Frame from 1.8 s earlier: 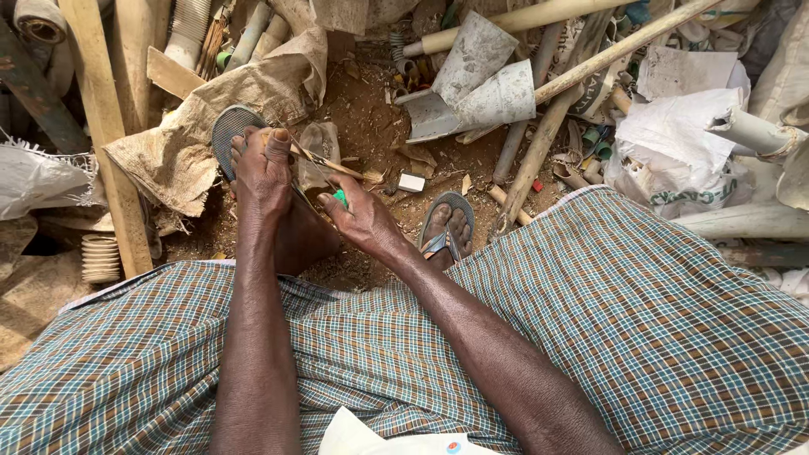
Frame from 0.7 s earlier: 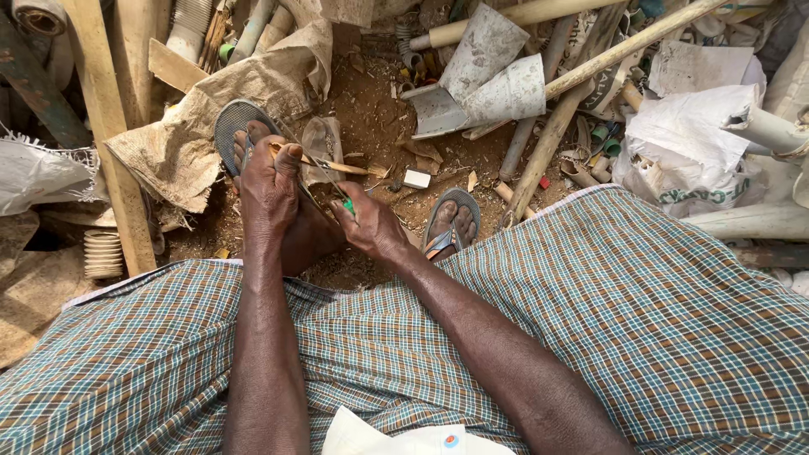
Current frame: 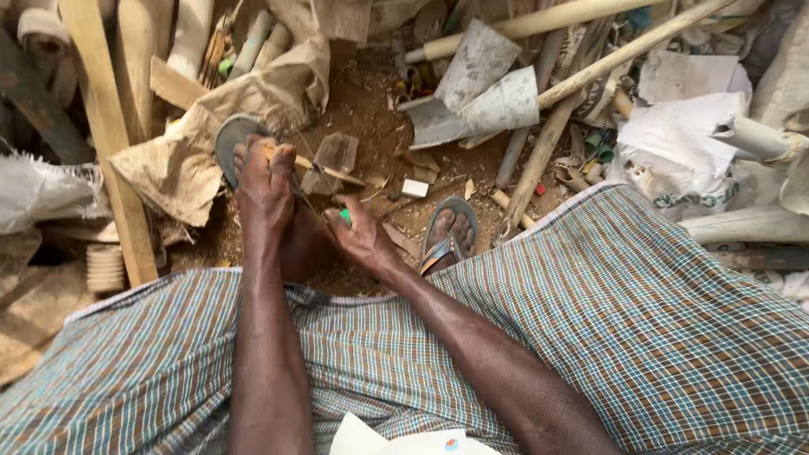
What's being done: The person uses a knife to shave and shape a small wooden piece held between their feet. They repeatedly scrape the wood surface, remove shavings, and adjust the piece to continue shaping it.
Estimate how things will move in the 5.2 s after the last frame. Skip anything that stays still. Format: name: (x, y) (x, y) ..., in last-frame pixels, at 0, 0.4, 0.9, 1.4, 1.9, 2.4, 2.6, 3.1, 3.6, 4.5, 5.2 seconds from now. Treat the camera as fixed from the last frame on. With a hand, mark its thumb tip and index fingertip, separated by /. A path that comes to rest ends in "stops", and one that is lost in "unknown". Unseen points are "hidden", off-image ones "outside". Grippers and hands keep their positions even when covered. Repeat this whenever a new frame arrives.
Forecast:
knife with green handle: (331, 195) (330, 200) (325, 194) (320, 196) (323, 200) (330, 182) (311, 207) (318, 206) (341, 202) (319, 203) (356, 175)
left hand: (288, 154)/(286, 160) (288, 137)/(274, 145) (279, 134)/(271, 147) (279, 136)/(282, 146) (281, 136)/(280, 143) (282, 140)/(277, 148) (279, 139)/(268, 146) (267, 136)/(243, 141) (272, 147)/(285, 151) (263, 134)/(264, 141) (275, 145)/(270, 144)
right hand: (335, 216)/(342, 199) (329, 217)/(338, 198) (341, 218)/(339, 210) (331, 206)/(342, 185) (341, 214)/(335, 199) (340, 204)/(346, 183) (325, 216)/(334, 192) (337, 221)/(339, 199) (364, 195)/(353, 187) (340, 217)/(344, 196) (384, 188)/(385, 163)

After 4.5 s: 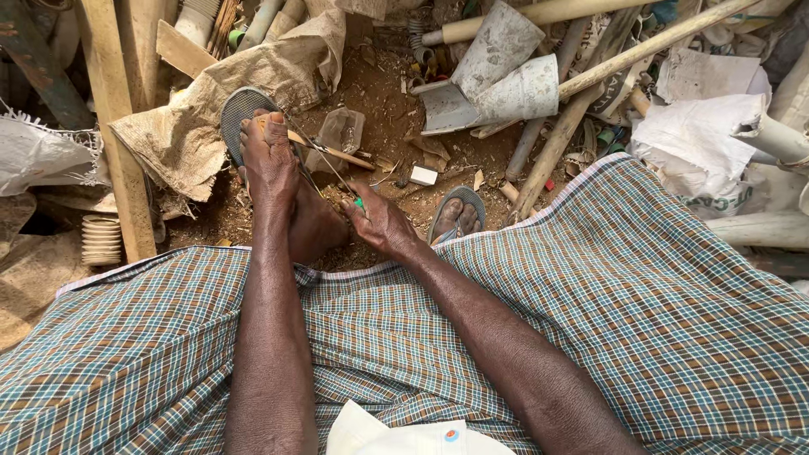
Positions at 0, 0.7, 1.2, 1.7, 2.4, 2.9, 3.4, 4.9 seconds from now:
knife with green handle: (341, 181) (376, 157) (431, 189) stops
small flat wooden piece with taped band: (317, 147) (316, 150) (326, 145) (338, 143) (332, 145) (334, 153) (324, 171) (336, 128)
left hand: (276, 115)/(275, 122) (289, 125)/(282, 125) (309, 122)/(299, 119) (327, 126)/(316, 121) (349, 133)/(331, 130) (334, 125)/(335, 129) (315, 124)/(318, 138) (328, 142)/(339, 137)
right hand: (348, 203)/(352, 184) (393, 177)/(394, 152) (349, 157)/(349, 141) (352, 149)/(345, 142) (345, 147)/(346, 149) (347, 151)/(346, 158) (341, 152)/(338, 160) (338, 127)/(345, 151)

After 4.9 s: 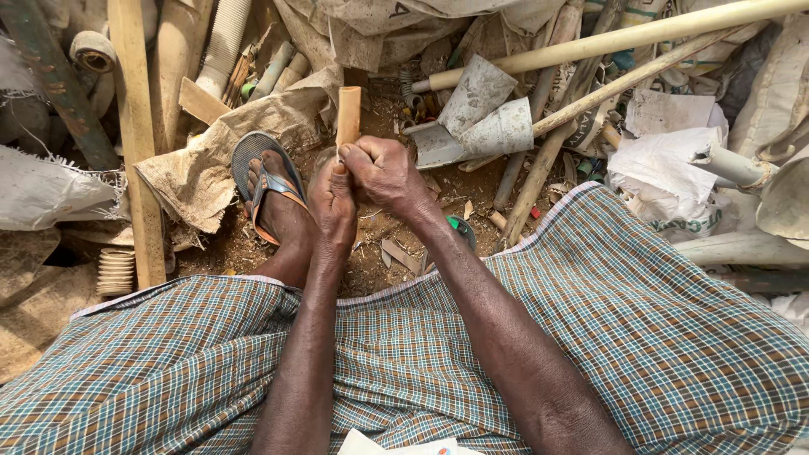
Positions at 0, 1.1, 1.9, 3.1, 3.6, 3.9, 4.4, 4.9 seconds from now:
small flat wooden piece with taped band: (345, 149) (312, 143) (338, 144) (329, 145) (327, 150) (301, 149) (328, 161) (331, 154)
left hand: (337, 162)/(347, 157) (301, 149)/(324, 167) (345, 163)/(324, 151) (344, 147)/(333, 155) (356, 163)/(352, 163) (330, 148)/(329, 159) (344, 173)/(323, 156) (334, 162)/(322, 161)
right hand: (346, 148)/(353, 171) (356, 138)/(348, 165) (336, 140)/(342, 166) (362, 143)/(377, 168) (361, 146)/(367, 155) (407, 110)/(381, 106) (347, 158)/(362, 175) (349, 152)/(349, 171)

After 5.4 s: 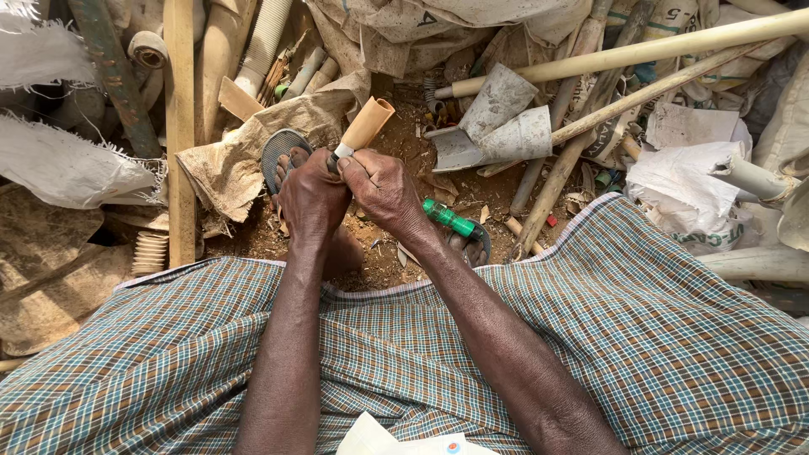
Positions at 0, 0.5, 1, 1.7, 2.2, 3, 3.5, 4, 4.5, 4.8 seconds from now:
small flat wooden piece with taped band: (338, 159) (306, 131) (324, 163) (331, 168) (338, 168) (320, 170) (349, 161) (180, 5) (3, 219) outside
left hand: (348, 159)/(336, 175) (333, 143)/(291, 115) (355, 171)/(359, 162) (360, 172)/(368, 169) (352, 171)/(354, 167) (346, 172)/(352, 179) (366, 160)/(367, 163) (160, 17)/(166, 20) (80, 329)/(57, 358) (119, 311)/(99, 329)
right hand: (347, 163)/(352, 175) (381, 135)/(382, 161) (372, 159)/(359, 146) (371, 150)/(356, 156) (376, 157)/(375, 133) (368, 171)/(353, 168) (381, 168)/(378, 156) (381, 125)/(378, 104) (396, 129)/(391, 118) (403, 129)/(399, 120)

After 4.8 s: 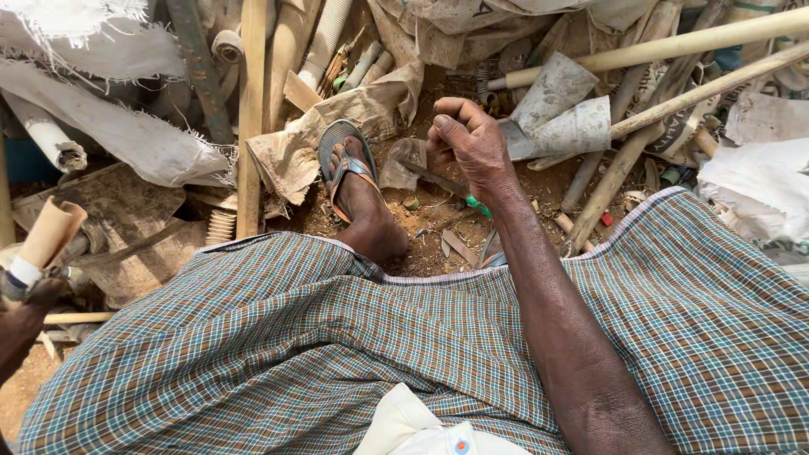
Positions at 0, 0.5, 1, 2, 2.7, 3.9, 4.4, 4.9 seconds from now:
knife with green handle: (455, 190) (455, 190) (455, 190) (455, 190) (455, 190) (448, 157) (403, 130) (391, 134)
small flat wooden piece with taped band: (20, 278) (200, 190) (436, 75) (415, 122) (410, 129) (380, 137) stops
left hand: (174, 283)/(158, 298) (177, 219)/(160, 224) (445, 93)/(439, 119) (423, 148)/(422, 119) (415, 141)/(423, 145) (380, 137)/(391, 149) (384, 142)/(392, 150) (377, 138)/(388, 167)
right hand: (435, 115)/(433, 106) (440, 133)/(437, 126) (468, 89)/(449, 96) (433, 103)/(421, 106) (426, 114)/(417, 108) (455, 179)/(459, 175) (409, 161)/(419, 125) (399, 157)/(403, 130)

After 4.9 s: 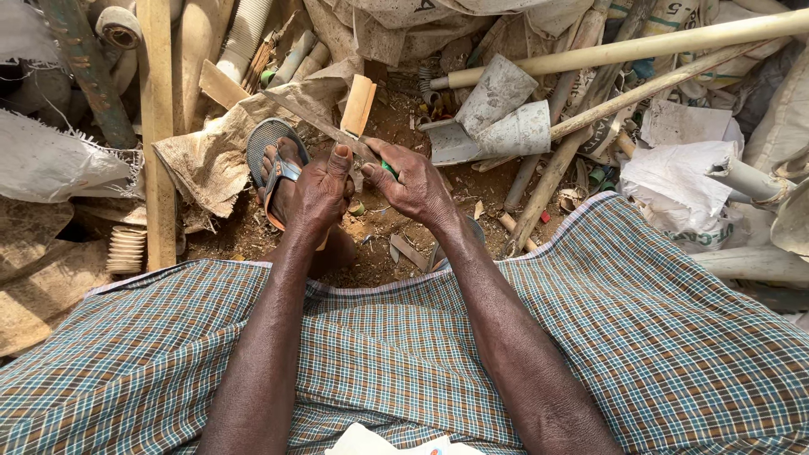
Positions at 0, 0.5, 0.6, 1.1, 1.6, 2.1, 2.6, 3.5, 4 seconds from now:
knife with green handle: (354, 144) (408, 135) (462, 104) (348, 147) (347, 143) (344, 150) (343, 138) (336, 148) (331, 150)
small flat wooden piece with taped band: (345, 147) (343, 166) (361, 164) (348, 159) (346, 155) (343, 157) (340, 151) (336, 157) (333, 157)
left hand: (340, 148)/(351, 177) (344, 161)/(347, 190) (348, 170)/(357, 182) (338, 138)/(358, 163) (332, 146)/(357, 176) (337, 151)/(354, 178) (322, 148)/(348, 177) stops
right hand: (363, 168)/(366, 139) (412, 128)/(419, 111) (424, 108)/(438, 91) (360, 164)/(363, 142) (355, 165)/(359, 143) (352, 171)/(359, 148) (349, 166)/(355, 140) (345, 170)/(363, 154) (344, 173)/(357, 158)

